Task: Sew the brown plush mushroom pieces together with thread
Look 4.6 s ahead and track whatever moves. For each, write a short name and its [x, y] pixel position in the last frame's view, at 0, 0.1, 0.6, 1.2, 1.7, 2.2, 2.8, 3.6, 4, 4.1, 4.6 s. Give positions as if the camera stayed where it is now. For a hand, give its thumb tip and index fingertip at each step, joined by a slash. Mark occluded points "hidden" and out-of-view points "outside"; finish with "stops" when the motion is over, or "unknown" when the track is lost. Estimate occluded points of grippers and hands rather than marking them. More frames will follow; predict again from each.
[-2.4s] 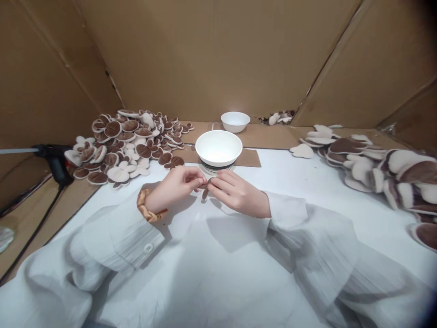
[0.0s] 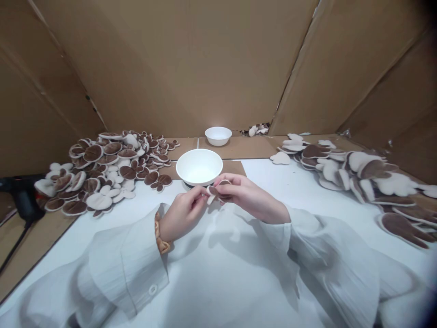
brown and cream plush bunny-shaped piece: [217, 190] [218, 196] [221, 192] [225, 192] [221, 197] [215, 202] [217, 209] [215, 199] [218, 191] [219, 190] [230, 179]
left hand: [205, 199]/[210, 200] [206, 200]/[210, 202] [207, 201]/[210, 204] [209, 204]/[215, 204] [211, 205]/[213, 207] [209, 196]/[209, 200] [208, 207]/[214, 206] [209, 195]/[208, 198] [214, 190]/[209, 191] [215, 189]/[210, 191] [227, 184]/[221, 188]
right hand: [217, 189]/[217, 189] [216, 195]/[219, 196] [215, 187]/[217, 190] [219, 180]/[227, 188] [211, 194]/[219, 190] [213, 188]/[216, 198] [211, 192]/[213, 194] [214, 202]/[214, 193] [211, 194]/[215, 185] [212, 191]/[213, 185] [227, 176]/[234, 174]

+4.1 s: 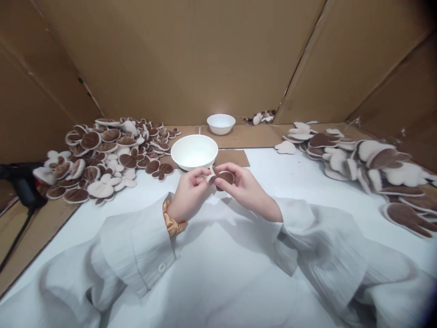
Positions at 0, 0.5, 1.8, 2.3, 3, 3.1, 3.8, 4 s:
brown and cream plush bunny-shaped piece: [222, 179] [234, 168] [237, 173] [241, 180] [242, 174] stops
left hand: [218, 177]/[213, 180] [230, 172]/[223, 177] [229, 175]/[229, 178] [231, 176]/[233, 178] [240, 174]/[234, 175] [241, 174]/[235, 175] [238, 177]/[234, 177] [236, 179]/[235, 179]
right hand: [215, 180]/[216, 174] [230, 165]/[238, 163] [240, 178]/[237, 167] [244, 184]/[238, 171] [238, 177]/[244, 171] [237, 178]/[243, 170] [238, 172]/[245, 171] [238, 175]/[246, 172]

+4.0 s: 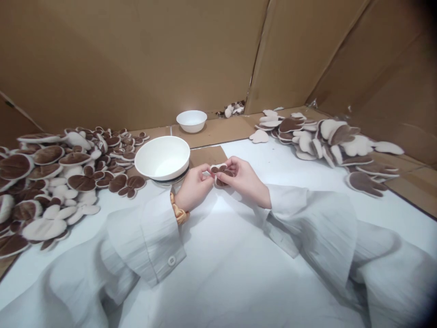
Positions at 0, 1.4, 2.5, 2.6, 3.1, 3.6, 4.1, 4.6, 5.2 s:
brown and cream plush bunny-shaped piece: [220, 175] [231, 158] [215, 176] [215, 178] [213, 183] [216, 186] [215, 189] [216, 189] [208, 187]
left hand: [216, 179]/[215, 179] [211, 200]/[223, 185] [209, 181]/[206, 180] [211, 182]/[208, 183] [209, 181]/[209, 182] [212, 191]/[213, 189] [212, 194]/[214, 194] [213, 194]/[215, 193] [206, 190]/[206, 192]
right hand: [217, 175]/[225, 170] [229, 158]/[231, 156] [214, 184]/[213, 180] [214, 186]/[216, 183] [214, 185]/[214, 186] [216, 192]/[220, 189] [218, 193]/[226, 194] [223, 187]/[222, 194] [218, 192]/[211, 181]

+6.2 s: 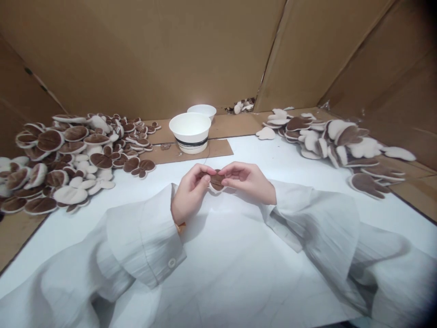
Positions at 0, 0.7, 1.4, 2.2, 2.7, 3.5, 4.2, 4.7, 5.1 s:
left hand: [213, 175]/[215, 174] [223, 183]/[218, 176] [220, 187]/[217, 181] [223, 186]/[218, 182] [219, 186]/[216, 185] [218, 187]/[215, 186] [217, 186]/[214, 185] [218, 189]/[214, 189] [222, 192]/[216, 191]
right hand: [222, 182]/[220, 176] [224, 187]/[222, 177] [225, 182]/[222, 180] [226, 184]/[225, 181] [225, 184]/[225, 183] [226, 191]/[227, 188] [221, 196]/[226, 176] [224, 191]/[227, 186] [223, 189]/[228, 188]

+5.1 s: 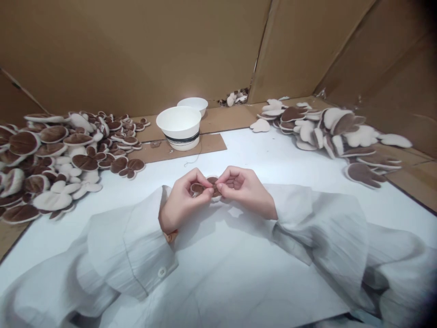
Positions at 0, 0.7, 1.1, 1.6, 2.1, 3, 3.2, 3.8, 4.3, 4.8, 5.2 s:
brown and cream plush bunny-shaped piece: [209, 187] [208, 183] [210, 185] [209, 182] [207, 185] [209, 177] [210, 179] [213, 185] [214, 195] [212, 193] [214, 181]
left hand: [214, 190]/[208, 190] [211, 184]/[203, 186] [212, 185]/[202, 188] [210, 183]/[202, 185] [211, 188]/[205, 189] [209, 184]/[204, 170] [206, 181]/[200, 168] [212, 181]/[209, 188] [215, 185]/[214, 194] [207, 179]/[207, 188] [213, 181]/[210, 173]
right hand: [215, 188]/[221, 186] [213, 196]/[217, 175] [211, 197]/[213, 171] [211, 193]/[219, 171] [215, 192]/[212, 180] [219, 180]/[219, 176] [221, 176]/[217, 174] [211, 187]/[216, 183] [214, 179]/[223, 189] [217, 178]/[226, 191] [222, 172]/[229, 182]

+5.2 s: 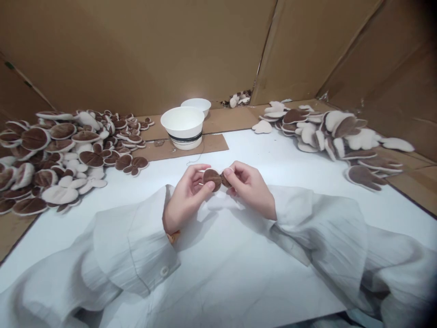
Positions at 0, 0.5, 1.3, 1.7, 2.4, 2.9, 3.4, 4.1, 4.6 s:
left hand: [214, 179]/[212, 171] [214, 183]/[208, 166] [213, 183]/[209, 170] [209, 180]/[206, 165] [212, 180]/[212, 166] [208, 182]/[204, 163] [212, 183]/[207, 166] [214, 181]/[212, 177] [214, 184]/[211, 182]
right hand: [224, 170]/[230, 181] [216, 188]/[222, 179] [213, 185]/[220, 184] [216, 182]/[223, 181] [219, 181]/[219, 171] [219, 186]/[217, 172] [219, 186]/[221, 172] [218, 187]/[218, 175] [218, 188]/[216, 178]

